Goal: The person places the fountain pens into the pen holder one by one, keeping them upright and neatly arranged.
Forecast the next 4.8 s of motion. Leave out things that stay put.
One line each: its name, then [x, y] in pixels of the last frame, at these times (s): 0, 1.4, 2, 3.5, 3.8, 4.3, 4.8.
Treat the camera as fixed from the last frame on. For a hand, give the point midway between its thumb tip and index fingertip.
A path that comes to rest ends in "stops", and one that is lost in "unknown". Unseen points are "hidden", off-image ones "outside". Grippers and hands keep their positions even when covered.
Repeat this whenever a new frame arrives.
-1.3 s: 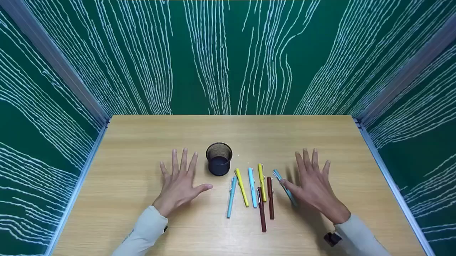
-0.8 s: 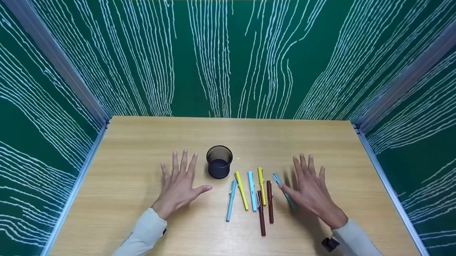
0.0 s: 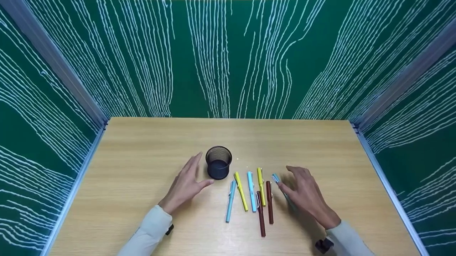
light blue fountain pen: [284, 191] [284, 188] [285, 186] [276, 168] [275, 163] [269, 156] [259, 152]
left hand: [217, 165] [225, 156] stops
right hand: [292, 174] [286, 182] [289, 182] [288, 161] [286, 158] [283, 152] [274, 149]

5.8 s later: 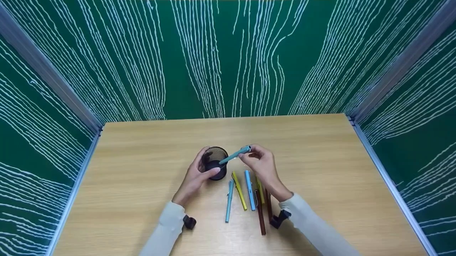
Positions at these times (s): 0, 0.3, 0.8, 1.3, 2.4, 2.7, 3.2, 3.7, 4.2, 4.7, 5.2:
light blue fountain pen: [235, 155] [230, 158] [224, 162] [221, 163] stops
dark red fountain pen: [269, 201] [269, 201] [269, 201] [269, 201] [269, 201] [269, 201] [269, 201] [268, 200] [273, 198] [274, 196] [277, 192]
right hand: [250, 152] [245, 155] [238, 158] [236, 159] [259, 171] [267, 176] [275, 183] [277, 187] [277, 187] [277, 189] [281, 187]

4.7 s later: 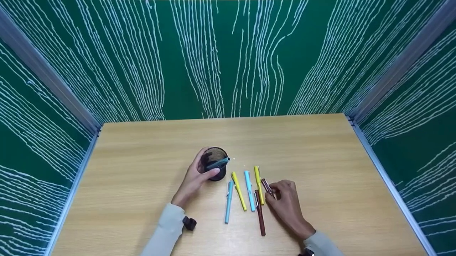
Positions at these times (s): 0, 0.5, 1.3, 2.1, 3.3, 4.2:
dark red fountain pen: [274, 196] [277, 192] [276, 176] [274, 172] [268, 167] [265, 157]
right hand: [277, 189] [280, 187] [281, 173] [279, 170] [278, 162] [276, 154]

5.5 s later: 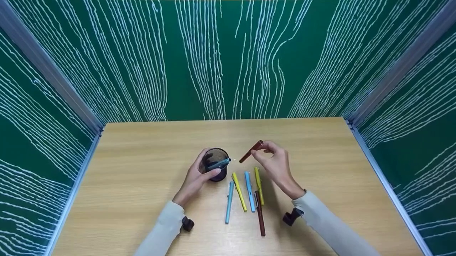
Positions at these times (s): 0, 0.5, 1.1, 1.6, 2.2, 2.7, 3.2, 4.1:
dark red fountain pen: [251, 151] [247, 146] [242, 143] [234, 146] [226, 156] [225, 158] [213, 159] [213, 159]
right hand: [262, 149] [259, 143] [253, 142] [245, 145] [241, 156] [242, 157] [249, 154] [270, 166]

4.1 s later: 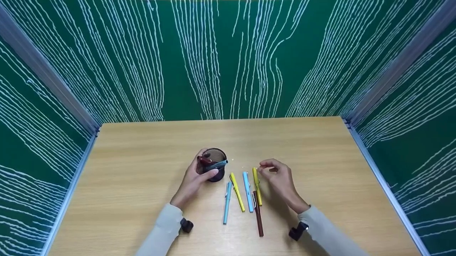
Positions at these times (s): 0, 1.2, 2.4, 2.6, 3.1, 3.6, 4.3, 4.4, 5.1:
yellow fountain pen: [257, 186] [257, 186] [258, 185] [259, 185] [261, 184] [260, 182] [267, 182] [270, 181] [281, 174]
right hand: [268, 166] [270, 180] [266, 180] [266, 179] [267, 179] [265, 178] [271, 177] [273, 176] [286, 170]

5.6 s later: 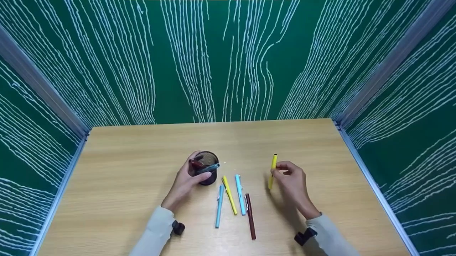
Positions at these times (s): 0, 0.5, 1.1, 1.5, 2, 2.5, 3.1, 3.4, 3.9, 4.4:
yellow fountain pen: [272, 171] [268, 170] [264, 167] [259, 167] [252, 164] [245, 159] [236, 157] [231, 158] [220, 161] [212, 165]
right hand: [282, 167] [279, 165] [275, 165] [271, 165] [264, 163] [256, 158] [247, 155] [241, 156] [231, 159] [222, 164]

